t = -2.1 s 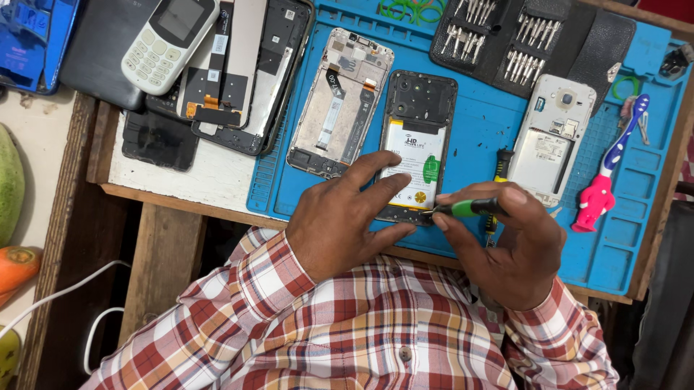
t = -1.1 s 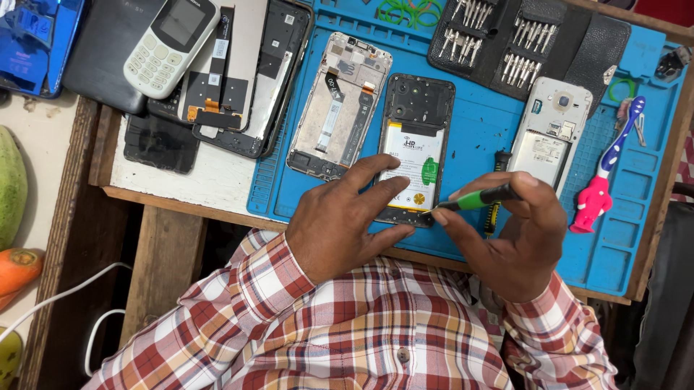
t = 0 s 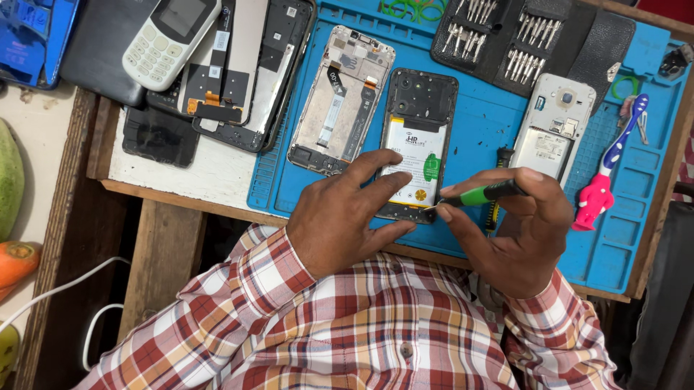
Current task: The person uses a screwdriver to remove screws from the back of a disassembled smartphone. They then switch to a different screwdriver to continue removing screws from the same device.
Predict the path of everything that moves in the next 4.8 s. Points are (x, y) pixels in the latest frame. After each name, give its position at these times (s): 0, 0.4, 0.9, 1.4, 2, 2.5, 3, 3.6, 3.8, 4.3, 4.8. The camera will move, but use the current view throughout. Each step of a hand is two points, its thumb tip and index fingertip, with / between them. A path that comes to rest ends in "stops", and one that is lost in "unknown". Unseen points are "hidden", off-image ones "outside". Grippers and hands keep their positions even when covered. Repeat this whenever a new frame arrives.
green and black screwdriver: (474, 197) (472, 202) (467, 203) (471, 198) (467, 205) (472, 200) (478, 200) (505, 191) (493, 192) (498, 192) (662, 169)
left hand: (410, 230)/(404, 177) (410, 232)/(405, 180) (409, 231)/(404, 179) (408, 230)/(403, 181) (409, 230)/(404, 178) (410, 230)/(402, 177) (410, 230)/(403, 178) (409, 230)/(405, 192) (409, 230)/(403, 199) (408, 231)/(397, 211) (408, 232)/(395, 213)
right hand: (443, 211)/(512, 170) (441, 215)/(519, 178) (451, 213)/(511, 178) (439, 213)/(517, 167) (444, 214)/(509, 175) (447, 215)/(511, 170) (442, 215)/(521, 173) (461, 207)/(561, 158) (457, 210)/(548, 161) (470, 210)/(563, 160) (629, 188)/(666, 154)

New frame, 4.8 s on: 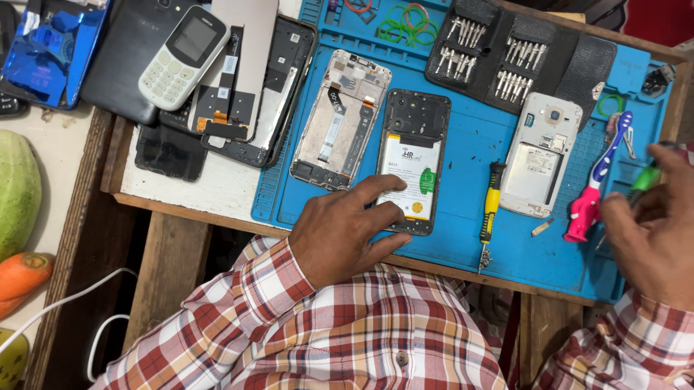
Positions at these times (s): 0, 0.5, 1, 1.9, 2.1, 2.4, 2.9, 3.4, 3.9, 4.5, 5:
green and black screwdriver: (644, 181) (609, 191) stops
yellow and black screwdriver: (492, 200) (492, 200) (487, 206) (486, 211) (483, 210) (481, 212) (480, 212) (469, 220) (470, 213) (463, 217) (472, 204)
left hand: (405, 243)/(392, 225) (405, 236)/(395, 221) (393, 211)/(395, 196) (397, 231)/(399, 211) stops
right hand: (616, 199)/(648, 166) (544, 207)/(558, 185) (487, 228)/(498, 190) (472, 223)/(546, 184) (469, 224)/(540, 185) (468, 226)/(540, 187) (467, 225)/(537, 188) (456, 232)/(519, 198) (458, 222)/(531, 202) (453, 228)/(510, 198) (462, 216)/(524, 184)

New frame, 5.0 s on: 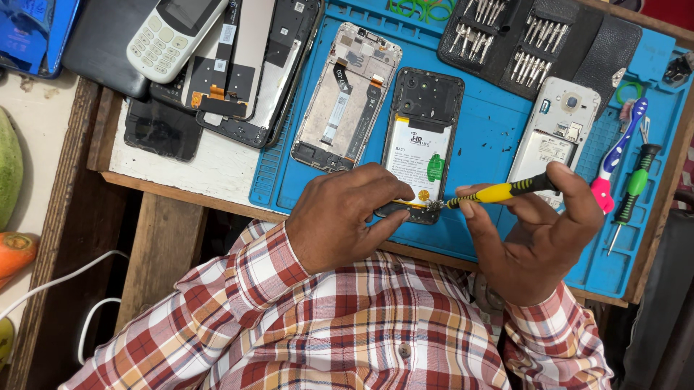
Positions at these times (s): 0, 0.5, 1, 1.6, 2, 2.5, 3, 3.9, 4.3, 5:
yellow and black screwdriver: (493, 194) (485, 199) (484, 197) (482, 201) (480, 202) (485, 196) (482, 198) (486, 194) (485, 200) (480, 206)
right hand: (474, 205)/(549, 173) (457, 210)/(535, 182) (453, 213)/(530, 175) (451, 217)/(521, 182) (450, 219)/(517, 182) (445, 212)/(528, 173) (451, 215)/(525, 171) (454, 214)/(530, 166) (448, 215)/(529, 173) (450, 218)/(520, 190)

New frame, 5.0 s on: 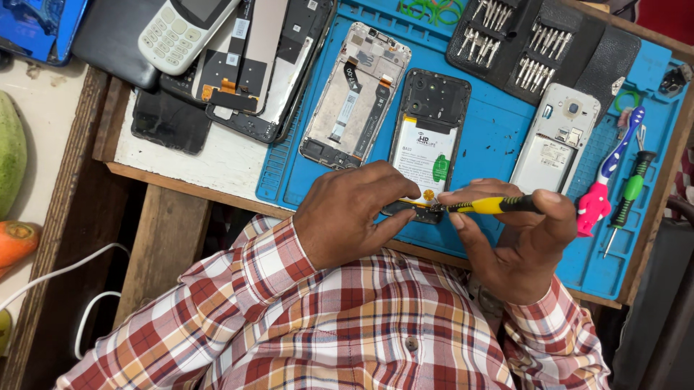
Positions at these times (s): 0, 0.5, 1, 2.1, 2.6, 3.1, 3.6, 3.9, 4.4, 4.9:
yellow and black screwdriver: (488, 205) (493, 202) (496, 198) (495, 204) (493, 205) (494, 199) (508, 193) (486, 195) (484, 193) (468, 202)
left hand: (411, 217)/(414, 196) (411, 217)/(414, 196) (412, 223)/(413, 197) (408, 228)/(413, 195) (406, 227)/(412, 194) (406, 228)/(411, 195) (406, 226)/(412, 195) (405, 227)/(411, 197) stops
right hand: (455, 217)/(531, 188) (453, 215)/(541, 181) (453, 213)/(544, 175) (453, 218)/(546, 186) (448, 217)/(540, 187) (451, 212)/(539, 177) (464, 210)/(562, 167) (448, 212)/(538, 170) (446, 209)/(533, 169) (434, 215)/(511, 183)

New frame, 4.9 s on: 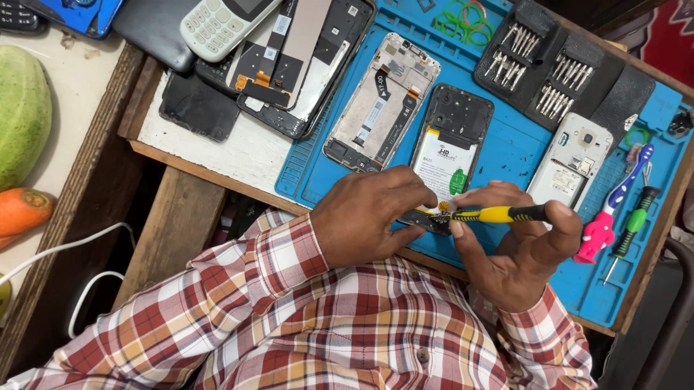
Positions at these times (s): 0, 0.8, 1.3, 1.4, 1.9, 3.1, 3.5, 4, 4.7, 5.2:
yellow and black screwdriver: (494, 214) (491, 214) (499, 206) (499, 206) (496, 213) (501, 208) (490, 210) (514, 202) (493, 224) (497, 214)
right hand: (455, 224)/(545, 200) (459, 226)/(540, 196) (459, 220)/(554, 184) (460, 221)/(553, 183) (464, 223)/(546, 195) (456, 221)/(555, 185) (452, 226)/(541, 185) (472, 218)/(570, 186) (461, 227)/(548, 209) (458, 223)/(547, 199)

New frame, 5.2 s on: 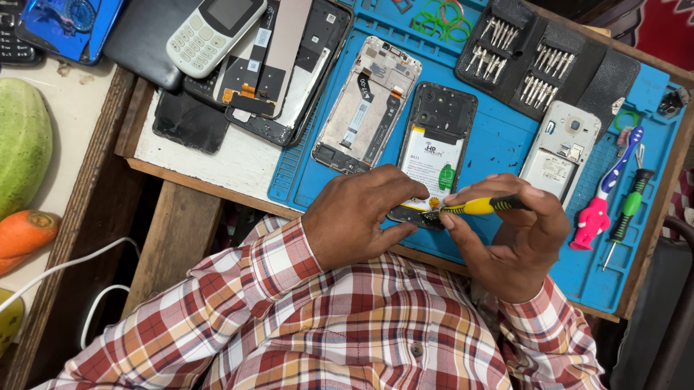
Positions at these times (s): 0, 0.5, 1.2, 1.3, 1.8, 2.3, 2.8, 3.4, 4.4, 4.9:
yellow and black screwdriver: (478, 206) (482, 203) (482, 203) (481, 202) (478, 207) (480, 202) (479, 201) (481, 200) (476, 205) (493, 199)
right hand: (445, 217)/(521, 187) (442, 215)/(528, 180) (446, 220)/(524, 180) (442, 218)/(525, 179) (440, 219)/(523, 187) (444, 218)/(524, 180) (444, 217)/(522, 178) (442, 215)/(525, 177) (445, 222)/(518, 180) (465, 216)/(545, 183)

